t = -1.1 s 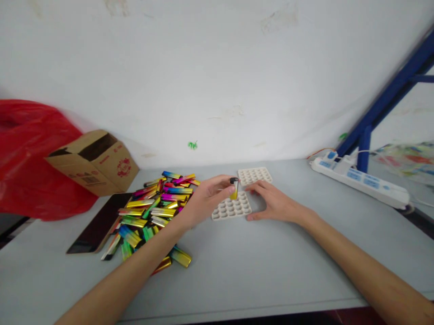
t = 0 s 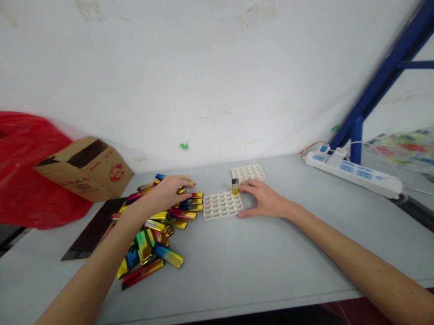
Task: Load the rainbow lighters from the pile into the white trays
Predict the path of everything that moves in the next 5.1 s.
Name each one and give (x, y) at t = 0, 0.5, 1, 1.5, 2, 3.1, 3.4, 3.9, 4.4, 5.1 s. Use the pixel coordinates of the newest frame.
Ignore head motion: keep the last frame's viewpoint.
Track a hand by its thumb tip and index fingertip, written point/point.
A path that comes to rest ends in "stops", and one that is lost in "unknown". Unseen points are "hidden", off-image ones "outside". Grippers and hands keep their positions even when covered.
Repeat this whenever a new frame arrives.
magenta and gold lighter: (178, 183) (189, 170) (189, 184) (192, 194) (190, 197) (230, 187) (234, 189) stops
left hand: (198, 194)/(197, 190) (194, 175)/(191, 177) (192, 179)/(195, 182) (197, 179)/(198, 198) (196, 188)/(193, 203) (235, 190)/(236, 186) (237, 192)/(238, 187) (196, 196)/(197, 192) (189, 201)/(187, 200) (191, 171)/(191, 163)

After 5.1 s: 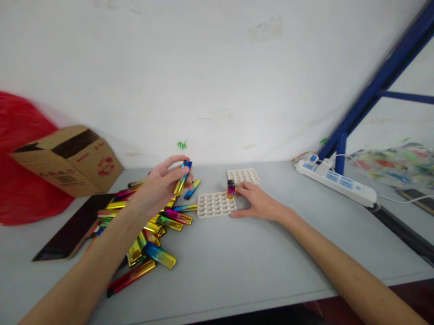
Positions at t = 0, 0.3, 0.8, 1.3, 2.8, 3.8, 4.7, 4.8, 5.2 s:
blue and gold lighter: (182, 178) (199, 190) (188, 193) (187, 192) (230, 194) stops
green and gold lighter: hidden hidden hidden hidden hidden (141, 189) (194, 199) (192, 193) (186, 194)
left hand: (190, 170)/(190, 162) (206, 190)/(208, 188) (195, 183)/(188, 201) (193, 185)/(189, 198) (231, 200)/(236, 183) (156, 186)/(149, 189) (200, 191)/(200, 193) (200, 191)/(199, 189) (191, 183)/(194, 197)

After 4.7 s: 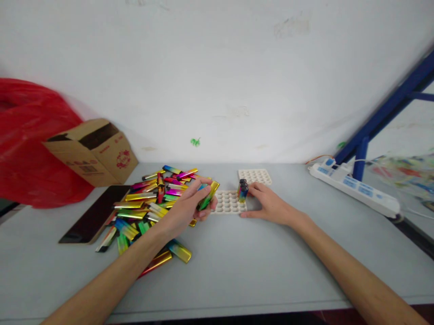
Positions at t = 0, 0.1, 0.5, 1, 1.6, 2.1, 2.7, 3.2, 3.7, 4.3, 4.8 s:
green and gold lighter: (208, 196) (207, 190) (200, 190) (201, 192) (200, 194) (204, 193) (202, 195) (202, 196) (202, 196) (204, 200) (203, 206)
left hand: (215, 188)/(214, 190) (215, 188)/(213, 186) (206, 179)/(207, 193) (213, 188)/(202, 210) (210, 190)/(200, 204) (214, 189)/(203, 202) (215, 189)/(203, 203) (215, 190)/(205, 204) (214, 192)/(204, 207) (217, 195)/(206, 208) (212, 198)/(203, 213)

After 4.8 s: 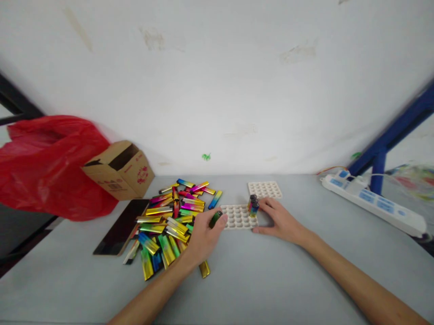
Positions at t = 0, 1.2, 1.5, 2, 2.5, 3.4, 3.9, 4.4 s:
green and gold lighter: (215, 218) (227, 202) (239, 206) (248, 211) stops
magenta and gold lighter: (200, 187) (200, 187) (200, 187) (200, 187) (200, 187) (200, 184) (190, 196) (197, 207)
left hand: (225, 213)/(217, 228) (239, 207)/(228, 203) (241, 207)/(242, 207) (250, 213)/(252, 207) (247, 212)/(254, 196) (198, 185)/(199, 185) (194, 190)/(195, 194) (199, 194)/(201, 214)

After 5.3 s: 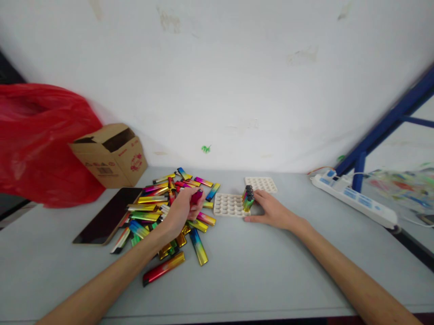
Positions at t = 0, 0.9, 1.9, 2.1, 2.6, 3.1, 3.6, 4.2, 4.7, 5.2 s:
magenta and gold lighter: (196, 198) (251, 205) (252, 212) stops
blue and gold lighter: (213, 191) (213, 191) (213, 191) (214, 189) (205, 179) (212, 193) (213, 198) (212, 197) (229, 191) (239, 194)
left hand: (205, 188)/(198, 205) (252, 209)/(256, 208) (210, 185)/(209, 186) (212, 193)/(207, 194) (210, 177)/(203, 175) (218, 181)/(220, 191) (217, 188)/(219, 200) (216, 187)/(219, 199) (236, 194)/(239, 193) (242, 196)/(244, 196)
right hand: (244, 221)/(248, 205) (244, 222)/(246, 205) (244, 222)/(248, 205) (245, 221)/(246, 204) (243, 223)/(248, 205) (244, 225)/(245, 205) (245, 229)/(247, 208) stops

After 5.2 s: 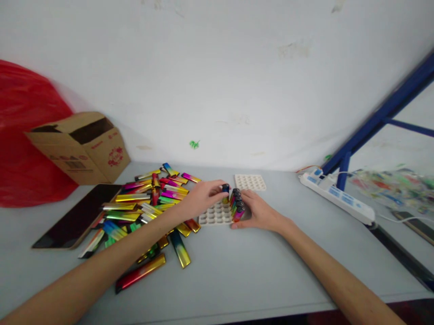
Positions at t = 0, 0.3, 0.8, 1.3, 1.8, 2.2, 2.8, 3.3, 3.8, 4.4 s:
silver and gold lighter: hidden hidden hidden (162, 185) (173, 175) (207, 202) (203, 203) (203, 198) (226, 200) (228, 198)
left hand: (230, 195)/(232, 194) (231, 199)/(233, 201) (181, 180)/(182, 180) (174, 189)/(172, 190) (176, 165)/(179, 156) (217, 194)/(218, 204) (212, 190)/(214, 206) (213, 188)/(216, 193) (228, 204)/(231, 200) (230, 203)/(226, 202)

